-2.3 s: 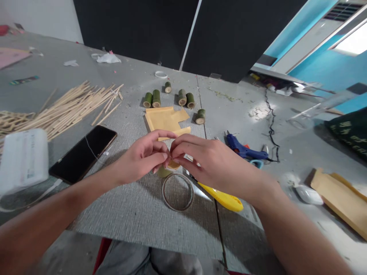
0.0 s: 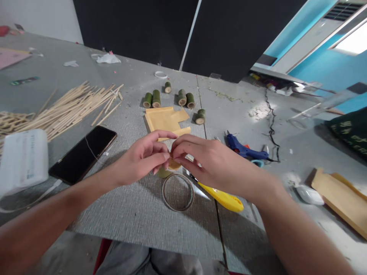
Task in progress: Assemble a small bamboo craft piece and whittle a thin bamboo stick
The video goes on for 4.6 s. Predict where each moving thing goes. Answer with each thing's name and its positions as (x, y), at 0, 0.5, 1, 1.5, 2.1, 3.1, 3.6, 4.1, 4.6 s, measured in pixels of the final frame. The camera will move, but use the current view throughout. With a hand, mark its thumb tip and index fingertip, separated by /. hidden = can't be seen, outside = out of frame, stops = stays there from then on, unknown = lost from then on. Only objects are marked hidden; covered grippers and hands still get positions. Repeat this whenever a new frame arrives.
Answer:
pale green bamboo tube with capped end: (169, 167) (169, 166) (169, 167) (169, 167) (169, 168) (172, 156) (170, 154) (185, 156) (159, 208)
left hand: (170, 155)/(178, 140) (171, 155)/(178, 139) (171, 156)/(178, 139) (171, 156)/(177, 142) (170, 156)/(177, 140) (171, 155)/(175, 139) (176, 170)/(176, 144) (171, 162)/(172, 150) (142, 183)/(164, 167)
right hand: (180, 156)/(174, 162) (183, 157)/(177, 163) (182, 159)/(176, 163) (181, 157)/(176, 162) (181, 159)/(175, 164) (173, 168)/(172, 149) (173, 165)/(170, 149) (180, 173)/(196, 139) (183, 239)/(201, 245)

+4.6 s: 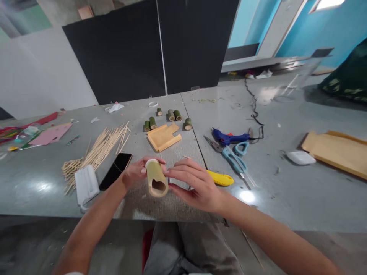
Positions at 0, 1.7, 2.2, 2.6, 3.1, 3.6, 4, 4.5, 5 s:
pale green bamboo tube with capped end: (156, 178) (155, 176) (160, 176) (161, 175) (166, 164) (173, 165) stops
left hand: (146, 169)/(161, 164) (150, 162)/(156, 162) (159, 162)/(156, 163) (161, 160)/(158, 162) (162, 168)/(158, 156) (167, 167)/(162, 157) (167, 169)/(164, 157) (167, 171)/(164, 156) (166, 172)/(163, 157)
right hand: (168, 187)/(164, 175) (166, 190)/(164, 170) (166, 186)/(163, 170) (166, 186)/(163, 168) (169, 175)/(169, 171) (175, 170)/(174, 174) (176, 167)/(174, 170) (175, 169)/(179, 171) (175, 171)/(186, 176)

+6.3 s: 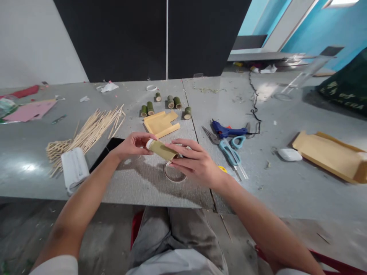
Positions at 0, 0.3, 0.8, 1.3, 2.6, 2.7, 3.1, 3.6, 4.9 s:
pale green bamboo tube with capped end: (162, 150) (160, 148) (163, 145) (158, 144) (155, 152) (155, 152) (160, 154) hidden (160, 151)
yellow utility knife: (222, 169) (222, 169) (222, 169) (222, 169) (222, 169) (222, 169) (222, 169) (222, 169) (206, 168)
short thin bamboo stick: hidden hidden hidden hidden (184, 147) (184, 147) (184, 147) (184, 147) (169, 130)
left hand: (152, 155)/(156, 141) (150, 154)/(155, 141) (155, 148)/(160, 140) (151, 145)/(155, 140) (133, 141)/(134, 141) (132, 141)/(133, 139) (170, 159)/(173, 152) (174, 155)/(174, 158) (175, 133)/(174, 131)
right hand: (173, 163)/(169, 164) (174, 160)/(168, 160) (177, 152)/(172, 153) (182, 146)/(179, 148) (182, 154)/(182, 156) (182, 155)/(181, 157) (181, 157)/(179, 159) (236, 149)/(238, 162) (213, 170)/(217, 160)

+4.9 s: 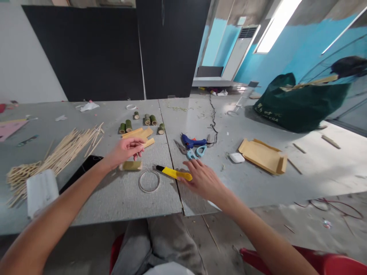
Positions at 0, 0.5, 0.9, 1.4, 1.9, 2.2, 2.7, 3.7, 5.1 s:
yellow utility knife: (174, 173) (170, 143) (158, 152) (160, 152) (157, 156) (154, 161) stops
short thin bamboo stick: (140, 144) (129, 151) (147, 162) (151, 163) (133, 151) (136, 152) stops
left hand: (144, 146)/(145, 144) (129, 153)/(134, 154) (147, 164)/(152, 168) (152, 166)/(152, 177) (133, 153)/(132, 164) (135, 157)/(134, 165) stops
right hand: (179, 175)/(182, 166) (161, 150)/(165, 152) (146, 160)/(150, 163) (150, 160)/(152, 162) (155, 160)/(156, 153) (151, 165)/(152, 157) stops

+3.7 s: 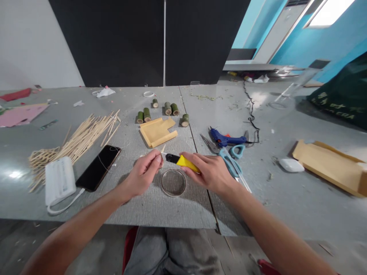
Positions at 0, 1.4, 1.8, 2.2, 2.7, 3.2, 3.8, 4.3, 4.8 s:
yellow utility knife: (183, 162) (182, 163) (219, 135) (184, 163) (202, 141) (185, 163) (181, 161) (211, 143) (183, 163)
short thin bamboo stick: (162, 150) (164, 151) (166, 155) (162, 150) (173, 166) (161, 150) stops
left hand: (161, 157)/(156, 168) (161, 158)/(156, 168) (164, 159)/(160, 170) (161, 156)/(159, 167) (168, 168)/(162, 177) (162, 157)/(159, 166) (160, 156)/(156, 165) (162, 158)/(159, 168) (160, 158)/(157, 168)
right hand: (183, 167)/(180, 155) (181, 169)/(178, 156) (210, 144)/(210, 133) (183, 168)/(181, 155) (200, 148)/(201, 140) (183, 169)/(181, 157) (180, 165)/(180, 155) (212, 146)/(212, 134) (183, 169)/(180, 156)

